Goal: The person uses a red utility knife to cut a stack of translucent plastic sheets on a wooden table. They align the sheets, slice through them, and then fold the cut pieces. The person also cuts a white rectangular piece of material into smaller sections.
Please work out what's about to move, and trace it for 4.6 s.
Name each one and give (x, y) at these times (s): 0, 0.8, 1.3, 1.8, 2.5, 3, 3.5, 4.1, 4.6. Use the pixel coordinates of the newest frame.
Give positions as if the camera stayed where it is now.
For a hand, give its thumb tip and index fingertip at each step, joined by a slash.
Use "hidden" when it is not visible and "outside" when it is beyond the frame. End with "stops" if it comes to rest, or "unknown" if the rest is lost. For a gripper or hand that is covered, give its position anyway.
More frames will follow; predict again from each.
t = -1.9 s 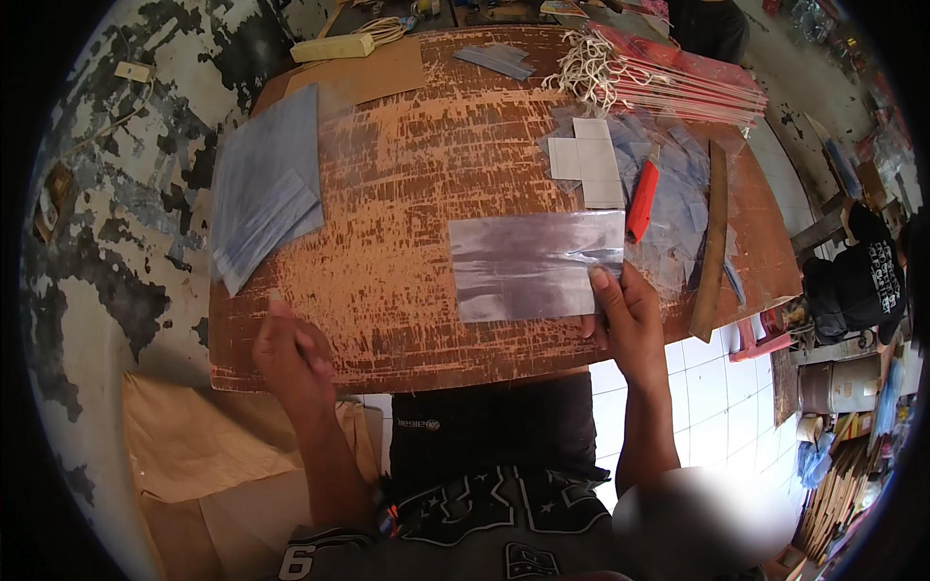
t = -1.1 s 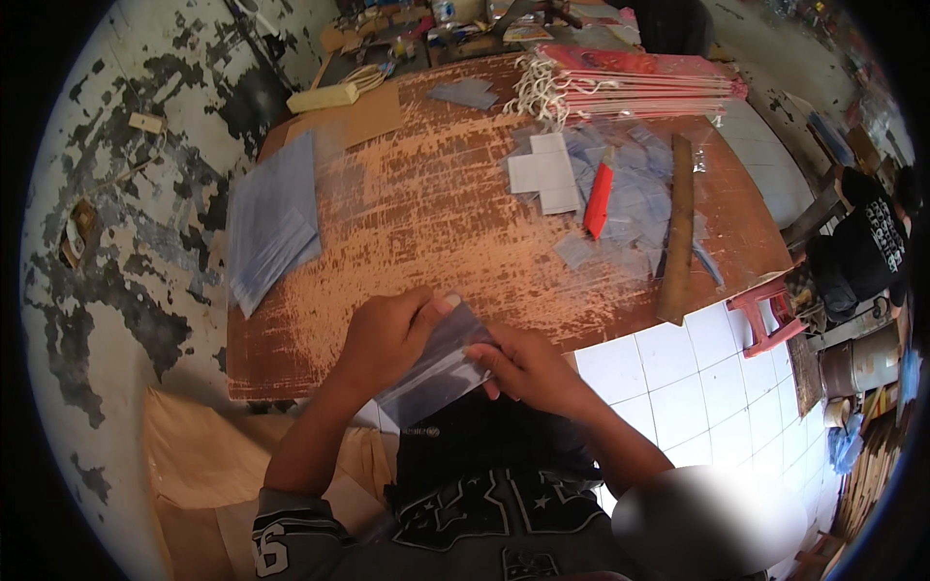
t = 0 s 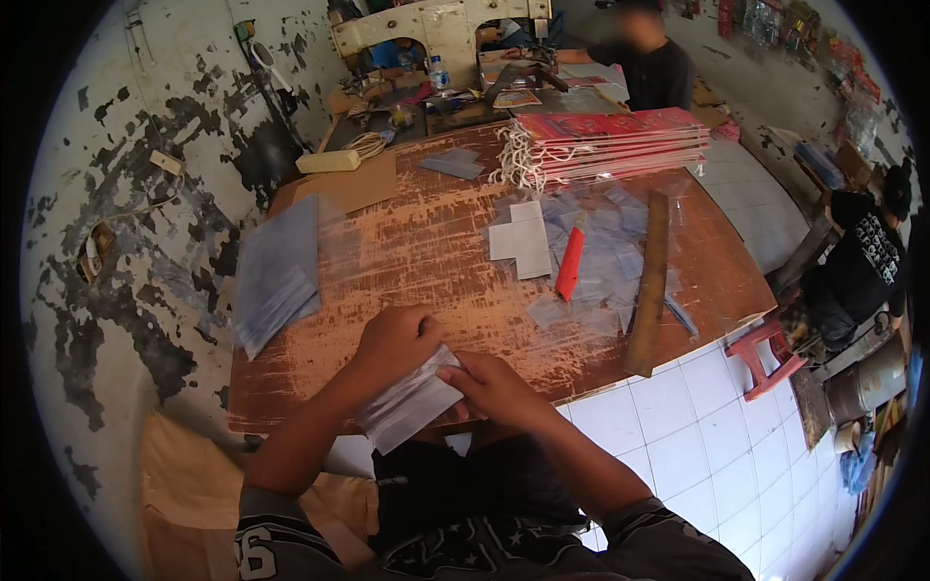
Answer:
small stack of translucent plastic sheets: (408, 397) (408, 382) (399, 389) (395, 384) (397, 370) (407, 363) (401, 370) (413, 361) (420, 358)
red utility knife: (570, 263) (570, 263) (570, 263) (570, 263) (570, 263) (570, 263) (570, 263) (570, 255) (608, 252)
left hand: (438, 326)/(427, 332) (434, 330)/(442, 324) (428, 330)/(428, 328) (393, 347)/(399, 337) (413, 328)/(405, 336) (423, 323)/(416, 335) (433, 320)/(437, 317) (432, 309)/(435, 305) (435, 308)/(440, 302)
right hand: (440, 373)/(442, 382) (444, 364)/(443, 381) (436, 363)/(440, 384) (430, 363)/(431, 383) (433, 355)/(435, 370) (439, 350)/(440, 371) (435, 348)/(436, 367) (552, 262)/(568, 262) (596, 235)/(615, 231)

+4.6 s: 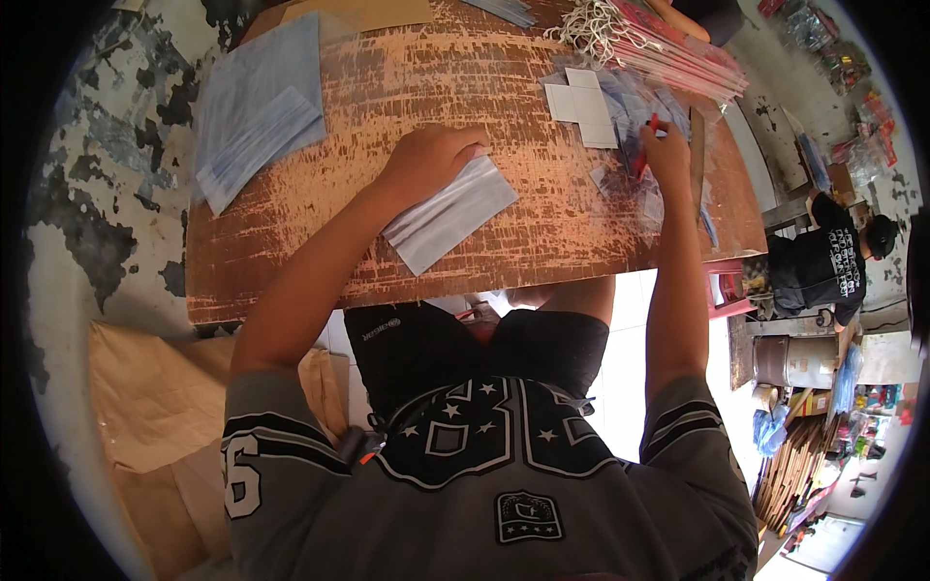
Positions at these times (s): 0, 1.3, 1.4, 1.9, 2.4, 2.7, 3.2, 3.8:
small stack of translucent plastic sheets: (445, 208) (450, 228) stops
red utility knife: (648, 144) (516, 239) (514, 237) (512, 233) (510, 233) (512, 236) (520, 246) (525, 258)
left hand: (475, 151)/(479, 145) (483, 166)/(483, 155) (483, 166)/(482, 155) (483, 164)/(484, 154) (489, 176)/(483, 161) stops
right hand: (641, 125)/(654, 128) (541, 275)/(504, 223) (541, 275)/(501, 220) (546, 270)/(498, 213) (540, 266)/(499, 214) (544, 270)/(501, 218) (553, 280)/(508, 228) (558, 296)/(515, 239)

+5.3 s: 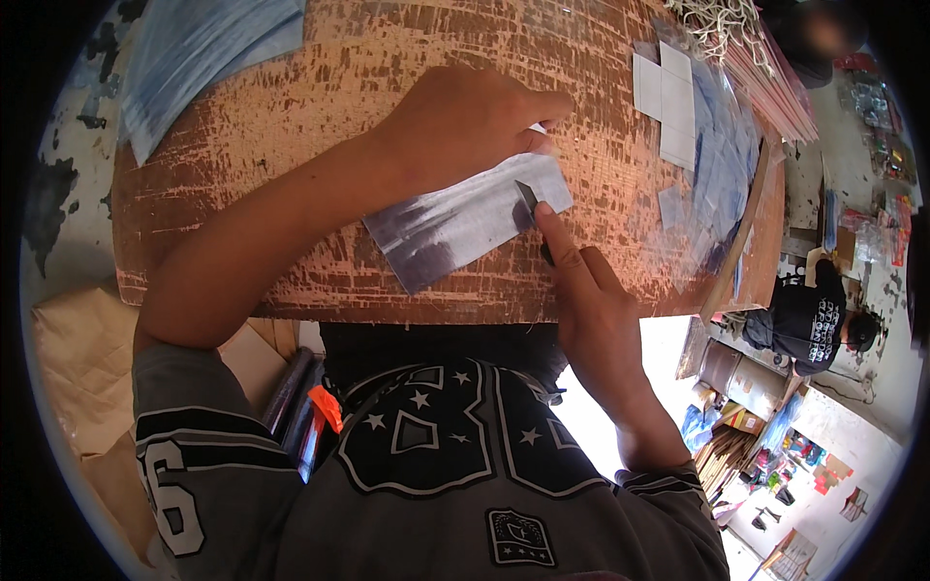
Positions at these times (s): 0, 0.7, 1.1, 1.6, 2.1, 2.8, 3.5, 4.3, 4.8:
red utility knife: (548, 240) (556, 235) (556, 235) (554, 237) (557, 236) (555, 237) (554, 249) (558, 275) (566, 286)
right hand: (567, 283)/(544, 213) (576, 277)/(550, 208) (578, 275)/(550, 205) (576, 278)/(547, 207) (578, 276)/(550, 207) (576, 279)/(547, 207) (578, 293)/(549, 221) (579, 319)/(557, 250) (585, 325)/(563, 255)

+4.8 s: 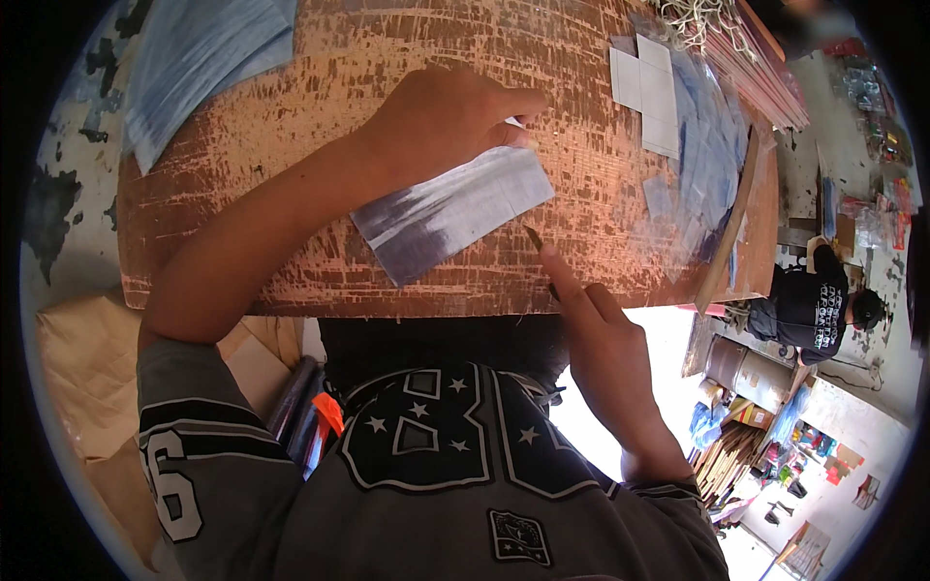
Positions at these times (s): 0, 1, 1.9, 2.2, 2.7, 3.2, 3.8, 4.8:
red utility knife: (555, 277) (536, 230) (537, 240) (543, 256) (546, 269) (633, 242) (661, 174) (681, 199)
left hand: (518, 140)/(508, 120) (525, 140)/(528, 114) (523, 140)/(518, 119) (522, 141)/(517, 120) (522, 143)/(516, 120) (509, 140)/(506, 120) (510, 141)/(503, 123) (513, 117)/(506, 100)
right hand: (578, 317)/(549, 246) (559, 271)/(528, 203) (567, 282)/(531, 211) (568, 299)/(536, 225) (573, 314)/(541, 243) (624, 267)/(646, 210) (648, 181)/(684, 158) (543, 185)/(526, 198)

